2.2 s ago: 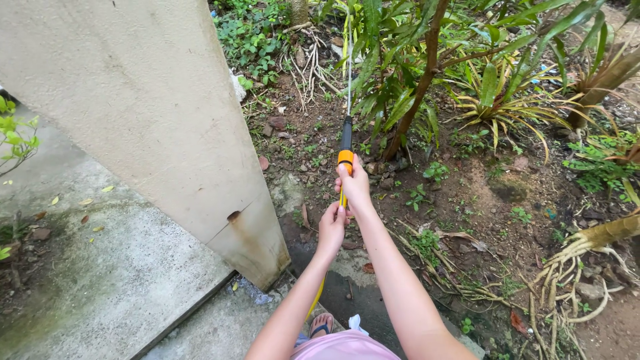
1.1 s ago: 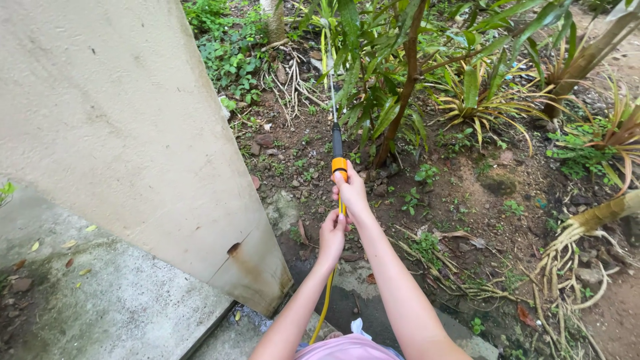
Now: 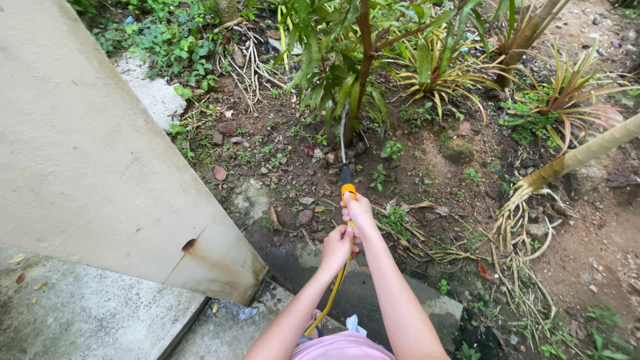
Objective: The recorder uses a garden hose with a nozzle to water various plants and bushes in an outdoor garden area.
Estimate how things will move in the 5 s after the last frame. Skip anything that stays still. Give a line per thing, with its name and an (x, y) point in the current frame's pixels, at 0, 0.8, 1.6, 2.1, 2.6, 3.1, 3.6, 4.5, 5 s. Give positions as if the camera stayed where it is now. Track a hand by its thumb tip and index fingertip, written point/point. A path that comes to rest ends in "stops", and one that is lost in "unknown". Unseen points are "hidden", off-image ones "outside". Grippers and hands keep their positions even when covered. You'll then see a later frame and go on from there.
yellow garden hose with orange and black nozzle: (348, 190) (353, 214) (362, 236) (372, 226) (375, 211) (372, 212) (371, 210) (375, 214) (375, 216)
left hand: (350, 227)/(356, 233) (360, 250)/(364, 258) (373, 274)/(377, 279) (378, 272)/(381, 274) (376, 263)/(380, 265) (373, 263)/(378, 270) (372, 262)/(377, 270) (375, 265)/(380, 273) (377, 265)/(381, 275)
right hand: (347, 191)/(344, 194) (352, 216)/(350, 221) (361, 237)/(358, 244) (370, 232)/(365, 233) (372, 220)/(373, 205) (368, 221)/(371, 206) (368, 221)/(372, 204) (372, 222)/(372, 210) (372, 221)/(369, 214)

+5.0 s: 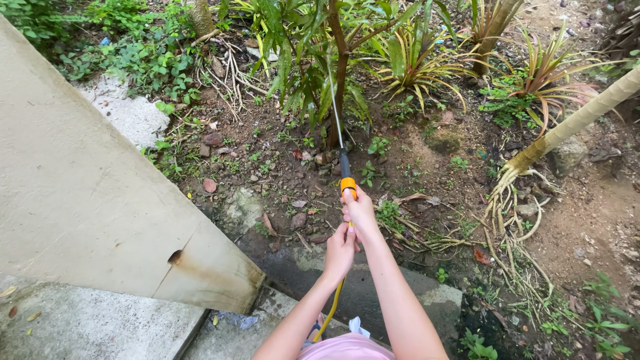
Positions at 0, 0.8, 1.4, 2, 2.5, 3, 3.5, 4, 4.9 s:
yellow garden hose with orange and black nozzle: (348, 185) (348, 185) (349, 179) (362, 190) (381, 200) (379, 202) (376, 202) (383, 202) (384, 197)
left hand: (351, 226)/(356, 236) (351, 227)/(356, 236) (352, 225)/(357, 234) (359, 232)/(363, 241) (370, 239)/(375, 244) (372, 243)/(374, 251) (371, 242)/(374, 250) (372, 242)/(376, 249) (374, 241)/(378, 248)
right hand: (346, 190)/(344, 185) (346, 191)/(345, 184) (347, 189)/(350, 176) (358, 195)/(356, 193) (377, 203)/(374, 203) (376, 206)/(373, 204) (374, 205)/(371, 203) (380, 206)/(377, 204) (380, 205)/(383, 195)

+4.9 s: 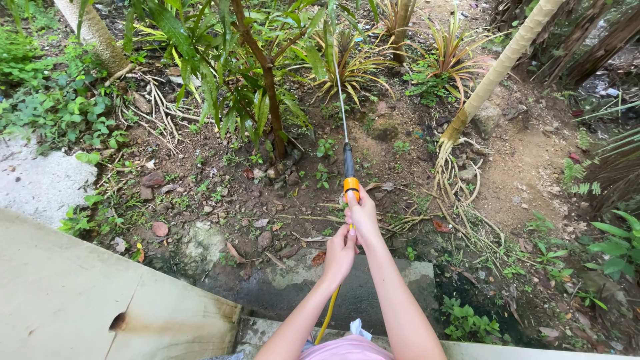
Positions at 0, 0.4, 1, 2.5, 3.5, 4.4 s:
yellow garden hose with orange and black nozzle: (351, 185) (362, 186) (366, 184) stops
right hand: (349, 193)/(349, 183) (358, 193)/(357, 185) (360, 193)/(370, 180) stops

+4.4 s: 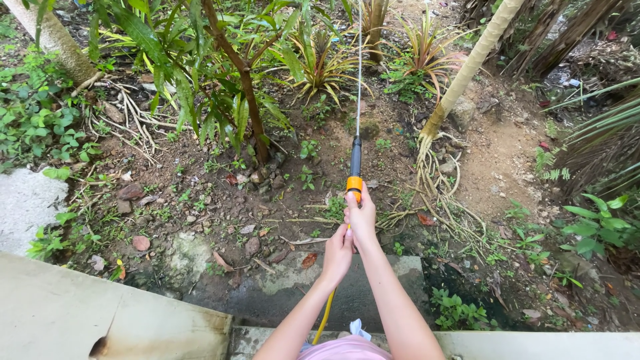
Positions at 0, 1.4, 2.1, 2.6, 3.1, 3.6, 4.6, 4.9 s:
yellow garden hose with orange and black nozzle: (354, 184) (364, 191) (391, 200) (406, 219) (399, 229) (378, 238) (234, 321) outside
left hand: (349, 230)/(355, 230) (356, 233)/(360, 236) (379, 241)/(382, 242) (392, 257)/(393, 262) (377, 277)/(375, 270) (366, 317)/(356, 297) outside outside
right hand: (348, 194)/(360, 179) (360, 197)/(362, 189) (386, 203)/(385, 201) (400, 220)/(398, 220) (394, 227)/(393, 230) (373, 236)/(373, 240) (228, 323)/(230, 329) outside

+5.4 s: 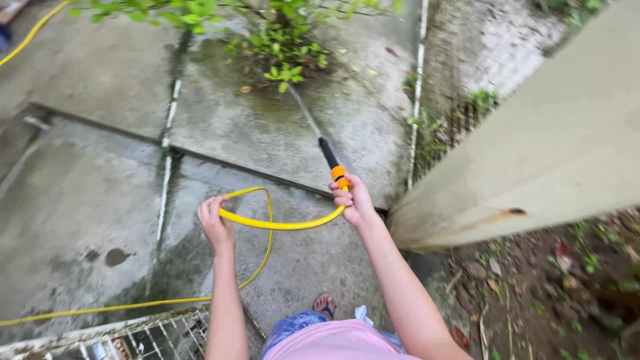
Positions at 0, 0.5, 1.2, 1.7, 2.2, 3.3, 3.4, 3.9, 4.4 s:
yellow garden hose with orange and black nozzle: (339, 175) (307, 123) (285, 104) (288, 115) (283, 111) (285, 114) (285, 112) (287, 92) (276, 65)
left hand: (222, 206)/(225, 198) (236, 211)/(243, 201) (284, 94)/(290, 113) (281, 96)/(289, 106) (277, 97)/(285, 103) (278, 99)/(286, 103) (278, 99)/(287, 103) (288, 113)/(296, 111) (295, 148)/(295, 149)
right hand: (344, 176)/(337, 180) (307, 117)/(303, 123) (279, 100)/(276, 99) (284, 76)/(288, 87) (281, 79)/(276, 92) (285, 82)/(279, 90) (287, 83)/(283, 99) (285, 81)/(282, 94) (273, 44)/(268, 50)

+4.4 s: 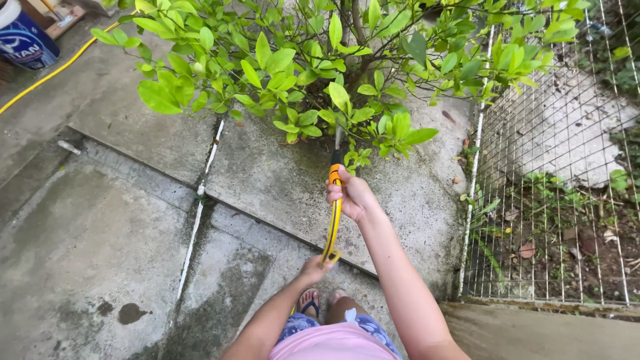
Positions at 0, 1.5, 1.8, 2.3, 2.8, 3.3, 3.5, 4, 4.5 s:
yellow garden hose with orange and black nozzle: (336, 173) (303, 172) (293, 188) (287, 190) (280, 178) (274, 166) (283, 164) (290, 143) (294, 139)
left hand: (336, 262)/(335, 262) (301, 169)/(297, 184) (295, 186)/(294, 199) (289, 188)/(297, 200) (282, 176)/(289, 190) (267, 163)/(280, 171) (269, 157)/(277, 165) (280, 206)/(286, 206) (280, 195)/(283, 197)
right hand: (342, 166)/(334, 171) (301, 173)/(295, 174) (283, 194)/(287, 182) (288, 197)/(298, 194) (279, 186)/(278, 190) (269, 161)/(277, 167) (278, 160)/(283, 167) (283, 140)/(282, 146) (291, 136)/(287, 143)

